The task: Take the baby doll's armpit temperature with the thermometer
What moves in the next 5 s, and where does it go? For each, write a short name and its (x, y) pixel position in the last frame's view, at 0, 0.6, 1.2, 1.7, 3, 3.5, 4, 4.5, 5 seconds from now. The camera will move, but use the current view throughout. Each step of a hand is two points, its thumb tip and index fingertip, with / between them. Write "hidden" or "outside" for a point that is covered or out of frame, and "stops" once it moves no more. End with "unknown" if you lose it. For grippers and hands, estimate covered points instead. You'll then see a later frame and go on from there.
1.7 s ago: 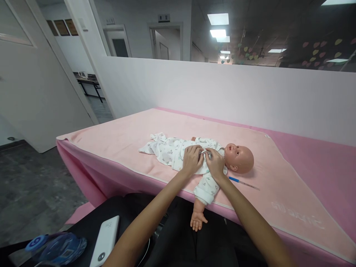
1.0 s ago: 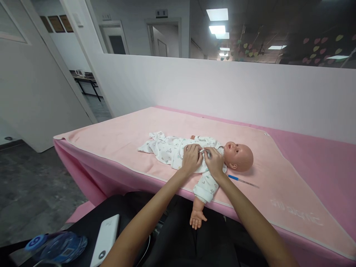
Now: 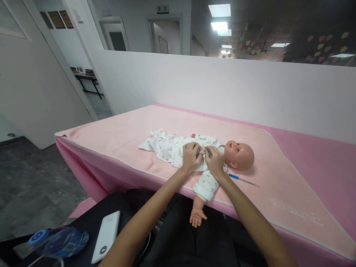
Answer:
left hand: (200, 153)/(201, 152) (201, 149)/(202, 151) (195, 153)/(197, 146) (179, 146)/(183, 145) (188, 152)/(191, 150) (186, 151)/(190, 150) (188, 152)/(191, 150) (188, 151)/(190, 152) (188, 151)/(189, 152)
right hand: (207, 150)/(204, 149) (205, 151)/(203, 151) (206, 150)/(204, 150) (191, 149)/(192, 150) stops

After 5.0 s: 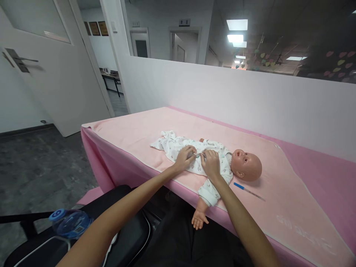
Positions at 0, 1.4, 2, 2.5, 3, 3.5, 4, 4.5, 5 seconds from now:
glass thermometer with blue end: (249, 191) (247, 189) (261, 194) (298, 185) (326, 199) (332, 191) (277, 191) (248, 191) (252, 193)
left hand: (196, 154)/(197, 156) (218, 148)/(222, 148) (224, 157)/(227, 157) (224, 158)/(226, 159) (224, 159)/(227, 160) (224, 159)/(227, 160) (225, 156)/(225, 155) stops
right hand: (201, 154)/(201, 156) (254, 195)/(252, 193) (271, 191)/(268, 191) (262, 182)/(257, 184) (278, 181)/(267, 171) (294, 174)/(279, 176) (244, 190)/(240, 189) (243, 206)/(244, 186) (255, 199)/(250, 189)

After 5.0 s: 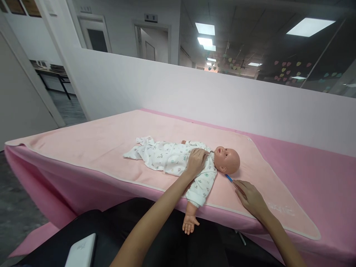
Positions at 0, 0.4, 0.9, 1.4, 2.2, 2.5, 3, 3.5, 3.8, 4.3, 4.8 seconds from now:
left hand: (207, 155)/(209, 155) (207, 154)/(209, 155) (203, 151)/(206, 153) (204, 151)/(205, 154) (203, 152)/(205, 155) (203, 152)/(205, 155) (195, 154)/(200, 153) (193, 159)/(196, 157) (193, 156)/(195, 157) stops
right hand: (238, 190)/(233, 182) (226, 176)/(221, 169) (206, 155)/(204, 150) (206, 155)/(202, 149) (206, 155)/(205, 148) (208, 154)/(207, 147) (210, 156)/(208, 149) (210, 157)/(203, 153) (207, 159)/(200, 155) (198, 158)/(195, 156) (198, 158)/(195, 157)

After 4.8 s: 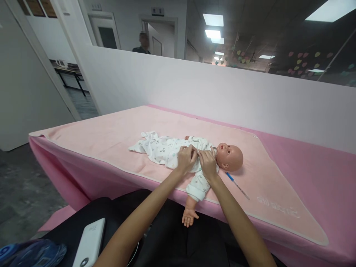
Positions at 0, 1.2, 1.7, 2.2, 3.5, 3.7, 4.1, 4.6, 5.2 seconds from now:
left hand: (196, 150)/(196, 154) (195, 150)/(195, 154) (195, 150)/(197, 154) (191, 152)/(190, 153) (183, 151)/(185, 154) stops
right hand: (200, 153)/(197, 152) (198, 154)/(196, 153) (198, 153)/(196, 155) (200, 152)/(198, 153) (186, 155)/(185, 155) (186, 155)/(186, 155) (186, 154)/(185, 155) (187, 152)/(187, 150) (188, 153)/(185, 149)

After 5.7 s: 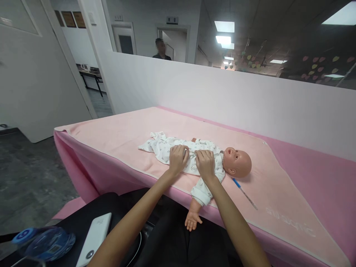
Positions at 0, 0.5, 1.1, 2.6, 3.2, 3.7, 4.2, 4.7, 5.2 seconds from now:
glass thermometer with blue end: (245, 193) (245, 193) (245, 192) (261, 182) hidden hidden hidden hidden hidden
left hand: (187, 151)/(189, 151) (191, 144)/(193, 142) (208, 157)/(210, 156) (209, 127)/(212, 129) (210, 124)/(215, 127) (209, 134)/(213, 132) (180, 141)/(181, 147) (206, 134)/(207, 131) (203, 141)/(199, 145)
right hand: (198, 154)/(194, 153) (234, 183)/(232, 178) (251, 200)/(249, 198) (269, 193)/(266, 194) unknown

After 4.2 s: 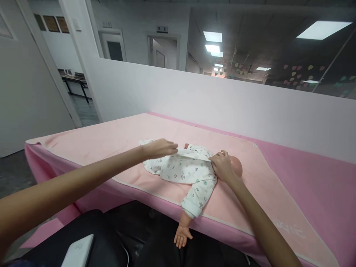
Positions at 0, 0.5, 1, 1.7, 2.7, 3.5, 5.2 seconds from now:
left hand: (171, 149)/(171, 155) (197, 140)/(198, 137) (195, 147)/(191, 152) (196, 148)/(191, 152) (192, 145)/(190, 143) (207, 154)/(202, 158) (201, 143)/(200, 152)
right hand: (215, 161)/(211, 167) (230, 158)/(226, 156) (232, 154)/(229, 154) (242, 155)/(235, 155) (235, 159)/(226, 157) (235, 160)/(227, 158) (215, 141)/(213, 144)

